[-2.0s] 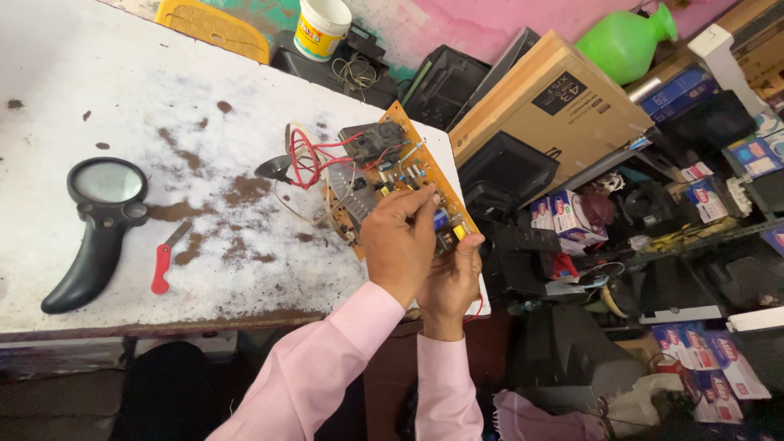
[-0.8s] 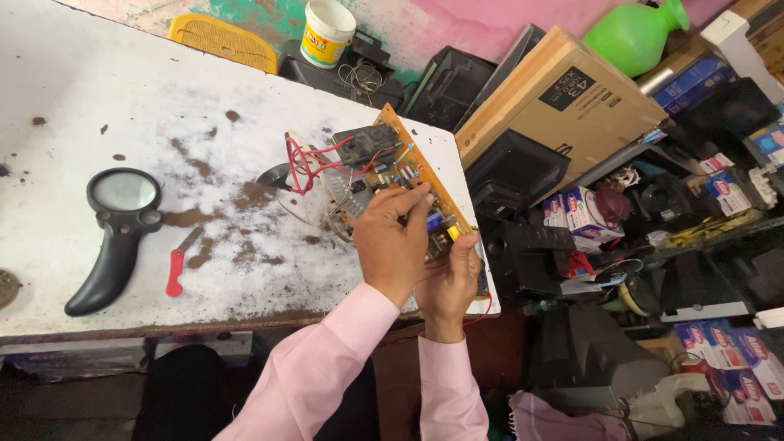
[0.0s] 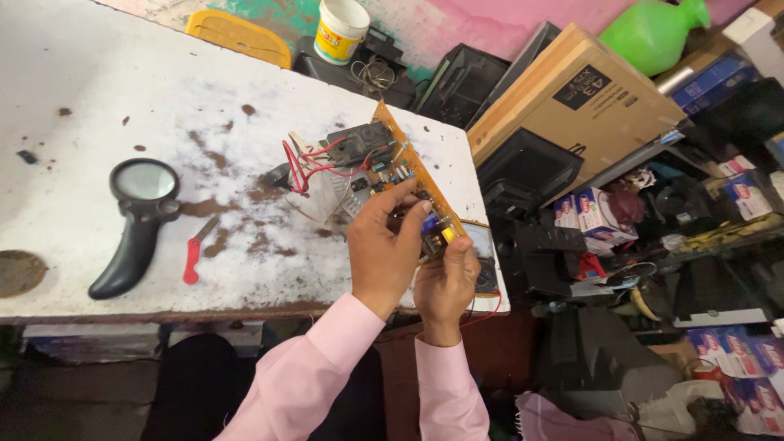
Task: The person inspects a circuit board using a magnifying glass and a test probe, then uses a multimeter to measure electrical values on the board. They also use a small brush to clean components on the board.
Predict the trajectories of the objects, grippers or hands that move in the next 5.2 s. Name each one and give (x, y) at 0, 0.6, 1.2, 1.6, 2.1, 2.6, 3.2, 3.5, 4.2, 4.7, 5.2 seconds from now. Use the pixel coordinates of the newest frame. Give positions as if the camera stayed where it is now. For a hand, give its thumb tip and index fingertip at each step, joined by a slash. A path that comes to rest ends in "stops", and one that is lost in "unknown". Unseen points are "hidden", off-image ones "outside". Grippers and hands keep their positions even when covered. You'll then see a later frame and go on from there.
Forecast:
green and orange circuit board with wires: (392, 181) (245, 154) (241, 175) (252, 176) (254, 181) (253, 182) (246, 197) (234, 202) (237, 211) (244, 214) (269, 217)
yellow soldering iron: hidden outside outside outside outside outside (112, 255) (468, 303) (420, 303) (427, 305) (430, 310)
left hand: (426, 209)/(417, 186) (236, 198)/(237, 182) (166, 226)/(188, 214) (173, 223)/(195, 206) (191, 235)/(204, 222) (177, 211)/(194, 200) (175, 252)/(189, 238) (166, 261)/(181, 250) (171, 270)/(183, 258) (182, 272)/(194, 262) (200, 272)/(212, 256)
right hand: (472, 244)/(442, 213) (243, 227)/(250, 190) (189, 265)/(196, 227) (198, 271)/(204, 233) (193, 277)/(210, 236) outside (179, 262)/(172, 253) (481, 302)/(469, 288) (418, 288)/(414, 294) (424, 291)/(421, 298) (433, 299)/(428, 302)

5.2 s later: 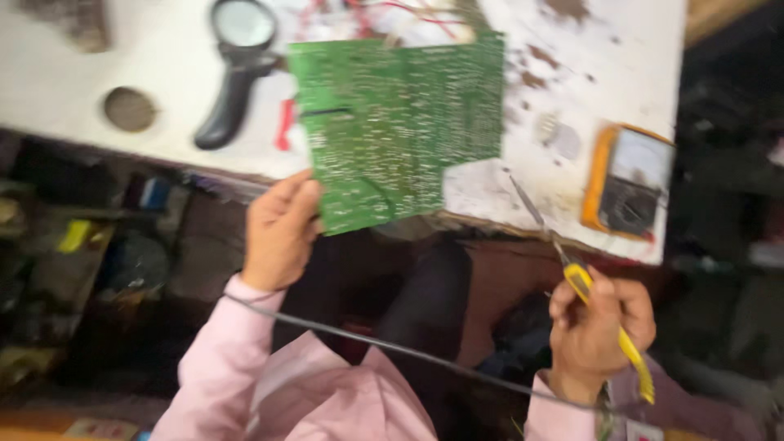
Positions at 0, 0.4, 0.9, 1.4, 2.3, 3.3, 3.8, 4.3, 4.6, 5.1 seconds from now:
green and orange circuit board with wires: (394, 126) (412, 125) (421, 126) (425, 129) (428, 130) (408, 136) (412, 133) (413, 130) (433, 124) (435, 121)
yellow soldering iron: (590, 296) (460, 253) (462, 249) (466, 251) (475, 255) (605, 292) (609, 281) (617, 284) (537, 280) (482, 241)
left hand: (312, 186)/(327, 167) (323, 185)/(339, 166) (332, 189)/(348, 169) (336, 193)/(351, 175) (341, 194)/(356, 175) (334, 195)/(349, 178) (336, 191)/(351, 174) (340, 189)/(352, 173) (347, 186)/(363, 168) (349, 185)/(364, 168)
right hand: (600, 282)/(590, 284) (471, 240)/(463, 246) (474, 235)/(468, 239) (478, 236)/(472, 244) (487, 241)/(481, 246) (616, 276)/(600, 284) (619, 263)/(604, 275) (632, 272)/(617, 282) (554, 264)/(544, 270) (494, 227)/(484, 236)

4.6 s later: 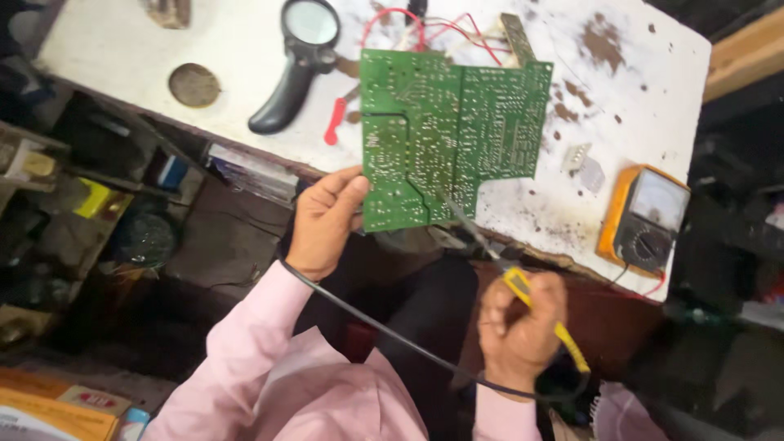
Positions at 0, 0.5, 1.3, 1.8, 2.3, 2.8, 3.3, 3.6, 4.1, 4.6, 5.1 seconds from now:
yellow soldering iron: (527, 295) (478, 253) (477, 250) (471, 250) (466, 254) (463, 255) (521, 275) (503, 283) (517, 278) (482, 261) (470, 251)
black magnifying glass: (300, 65) (300, 65) (300, 65) (300, 65) (300, 65) (300, 65) (300, 65) (300, 65) (311, 179) (382, 224) (384, 226)
left hand: (359, 183)/(376, 169) (360, 182)/(377, 169) (357, 181)/(372, 167) (355, 180)/(370, 167) (356, 179)/(371, 166) (328, 208)/(339, 203) (307, 282)/(312, 282) (307, 115)/(272, 92) (335, 235)/(318, 191) (391, 268)/(381, 235) (394, 271)/(385, 236)
right hand: (544, 283)/(534, 287) (491, 241)/(481, 249) (489, 239)/(480, 246) (483, 239)/(473, 247) (477, 243)/(472, 248) (476, 245)/(468, 250) (538, 267)/(527, 273) (520, 274)/(510, 276) (533, 268)/(521, 275) (500, 250)/(488, 254) (485, 243)/(477, 248)

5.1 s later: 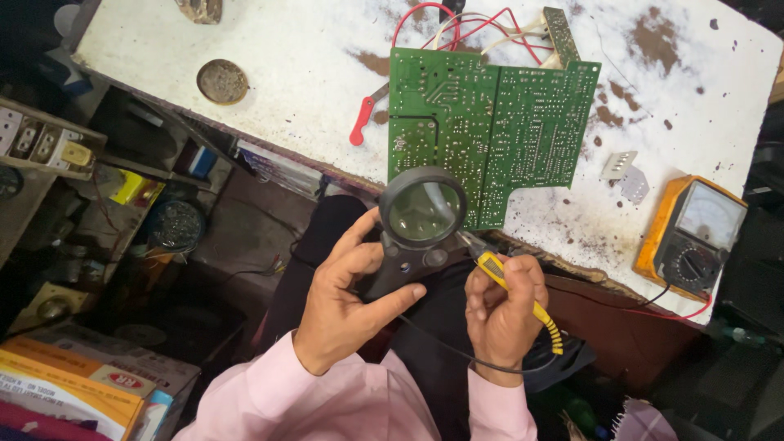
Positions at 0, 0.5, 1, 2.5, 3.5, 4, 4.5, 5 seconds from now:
yellow soldering iron: (499, 273) (500, 272) (499, 268) (501, 265) (501, 267) (500, 269) (498, 269) (551, 292)
right hand: (515, 265)/(506, 271) (518, 263)/(507, 270) (515, 259)/(506, 263) (517, 255)/(506, 258) (518, 257)/(509, 260) (519, 260)/(509, 267) (517, 259)/(506, 268) (572, 284)/(557, 296)

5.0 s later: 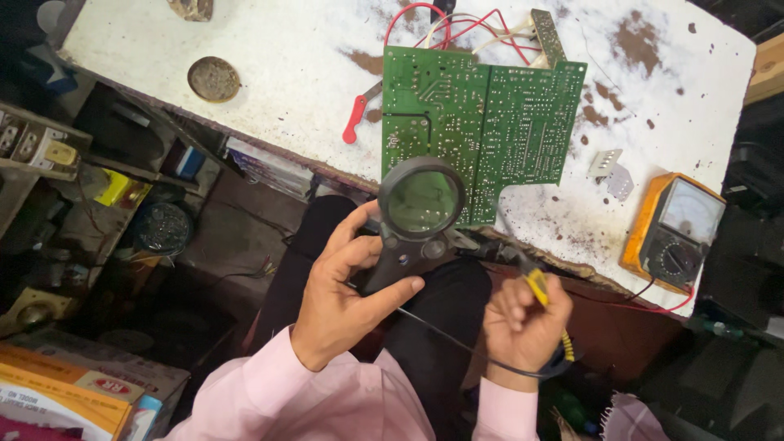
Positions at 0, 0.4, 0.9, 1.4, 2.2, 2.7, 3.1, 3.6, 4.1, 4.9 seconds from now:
yellow soldering iron: (539, 289) (563, 319) (554, 307) (523, 279) (490, 244) (499, 242) (511, 228) stops
black magnifying glass: (405, 239) (404, 225) (400, 225) (401, 222) (401, 220) (404, 220) (399, 218) stops
left hand: (414, 286)/(405, 252) (416, 274)/(405, 241) (411, 272)/(400, 239) (413, 271)/(402, 234) (414, 270)/(402, 229) (415, 271)/(404, 232) (412, 269)/(401, 232) stops
right hand: (559, 281)/(544, 292) (579, 315)/(560, 319) (577, 302)/(554, 298) (539, 272)/(531, 270) (501, 233)/(492, 233) (502, 227)/(497, 223) (508, 213)/(504, 209) stops

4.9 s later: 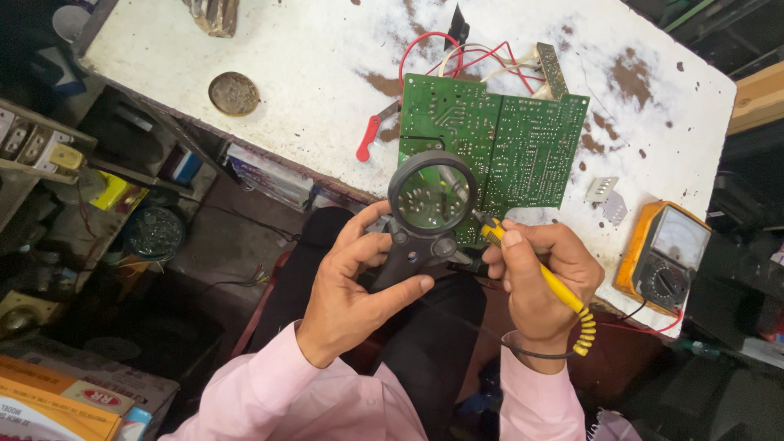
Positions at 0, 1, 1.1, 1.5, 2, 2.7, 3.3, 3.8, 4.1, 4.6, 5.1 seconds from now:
green and orange circuit board with wires: (484, 159) (484, 159) (484, 159) (484, 159) (484, 159) (484, 159) (480, 165) (598, 159) (573, 207) (559, 218) (541, 209)
yellow soldering iron: (514, 249) (554, 297) (557, 314) (554, 329) (566, 326) (557, 348) (527, 295) (687, 267) (631, 301) (617, 300) (602, 298)
black magnifying glass: (414, 236) (410, 237) (411, 238) (413, 238) (303, 153) (320, 76) stops
left hand: (424, 286)/(413, 248) (417, 286)/(407, 247) (417, 287)/(406, 249) (415, 286)/(406, 246) (321, 196)/(310, 185) (359, 157)/(347, 128) (420, 170)/(430, 118) (627, 242)/(652, 145) (601, 307)/(606, 232) (552, 306)/(568, 243) (545, 287)/(552, 234)
right hand: (517, 232)/(509, 233) (572, 290)/(557, 293) (578, 308)/(561, 309) (573, 327)/(556, 332) (589, 326)/(569, 320) (564, 347)/(567, 332) (500, 297)/(510, 276) (681, 301)/(688, 250) (628, 297)/(645, 268) (605, 292)/(631, 280) (592, 288)/(618, 279)

